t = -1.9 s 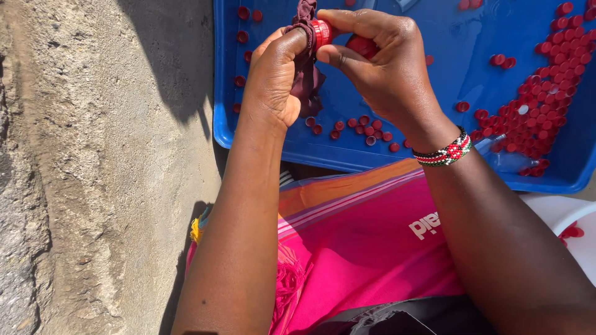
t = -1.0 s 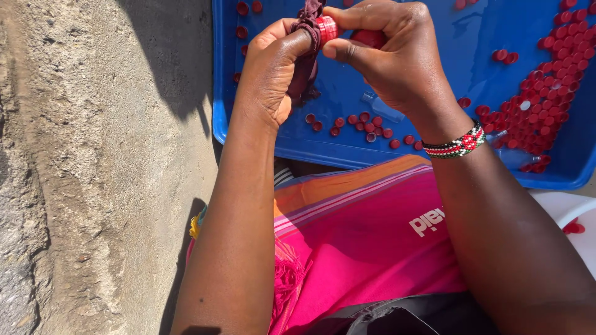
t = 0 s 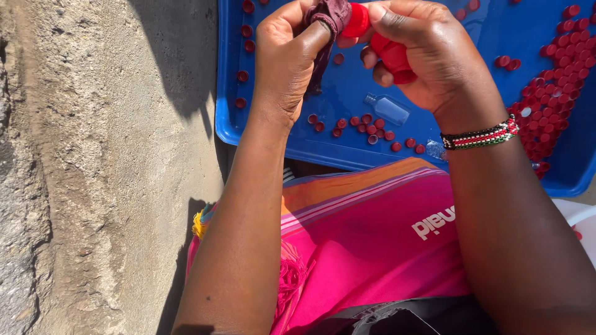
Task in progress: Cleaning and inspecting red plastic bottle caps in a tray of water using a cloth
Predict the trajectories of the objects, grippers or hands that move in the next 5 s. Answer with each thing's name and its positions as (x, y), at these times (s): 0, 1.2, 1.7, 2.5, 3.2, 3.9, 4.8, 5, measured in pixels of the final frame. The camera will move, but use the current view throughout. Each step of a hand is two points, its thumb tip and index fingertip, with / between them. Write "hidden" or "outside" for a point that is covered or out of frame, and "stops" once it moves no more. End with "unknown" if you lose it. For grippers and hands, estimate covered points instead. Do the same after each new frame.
maroon cloth: (326, 28) (328, 26) (320, 36) (326, 28) (329, 21) (328, 11) (350, 32) (355, 33)
handful of red bottle caps: (389, 52) (371, 50) (364, 42) (365, 62) (367, 59) (371, 55) (384, 54) (391, 55)
left hand: (335, 22)/(342, 9) (340, 25)/(332, 29) (325, 29)/(320, 26) (343, 31)/(320, 33) (342, 24)/(322, 31) (337, 17)/(329, 26) (352, 39)/(367, 37) (352, 41)/(363, 43)
right hand: (368, 16)/(352, 19) (358, 10)/(345, 2) (342, 17)/(334, 11) (354, 17)/(344, 35) (364, 13)/(354, 23) (354, 19)/(352, 9) outside/(367, 33) outside/(368, 35)

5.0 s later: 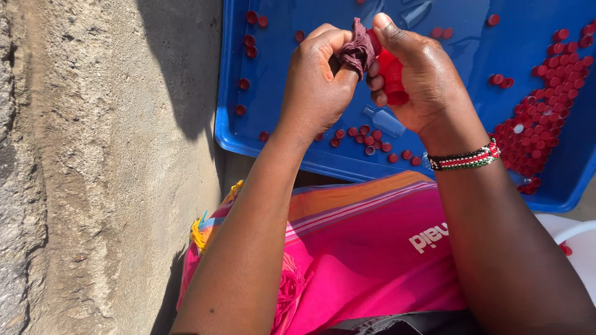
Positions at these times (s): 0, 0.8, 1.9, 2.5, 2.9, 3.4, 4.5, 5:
maroon cloth: (358, 50) (357, 50) (351, 44) (326, 57) (329, 39) (339, 42) (340, 41) (312, 40)
handful of red bottle caps: (391, 73) (393, 73) (384, 77) (387, 57) (394, 55) (402, 52) (396, 46) (398, 57)
left hand: (355, 58)/(365, 61) (358, 58)/(372, 58) (353, 55)/(347, 66) (323, 44)/(333, 38) (334, 37)/(342, 25) (344, 40)/(351, 27) (343, 43)/(352, 57) (307, 33)/(321, 31)
right hand: (377, 19)/(370, 53) (377, 23)/(379, 42) (372, 24)/(374, 42) (398, 33)/(370, 18) (415, 26)/(371, 23) (415, 22)/(383, 8) (360, 39)/(361, 14) (386, 26)/(365, 3)

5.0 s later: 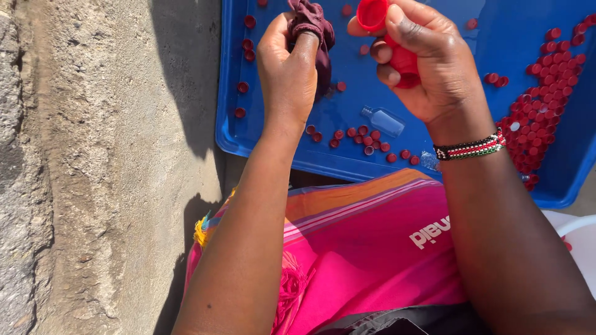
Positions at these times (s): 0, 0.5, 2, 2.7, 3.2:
maroon cloth: (314, 37) (306, 26) (320, 33) (334, 59) (328, 58)
handful of red bottle caps: (399, 52) (405, 45) (426, 42) (456, 110) (381, 66)
left hand: (309, 30)/(323, 28) (308, 30)/(315, 17) (318, 31)/(334, 21) (329, 35)/(345, 40) (325, 56)/(334, 40)
right hand: (387, 22)/outside (400, 30)/outside (408, 17)/(401, 5) (454, 107)/(454, 109) (373, 53)/(367, 40)

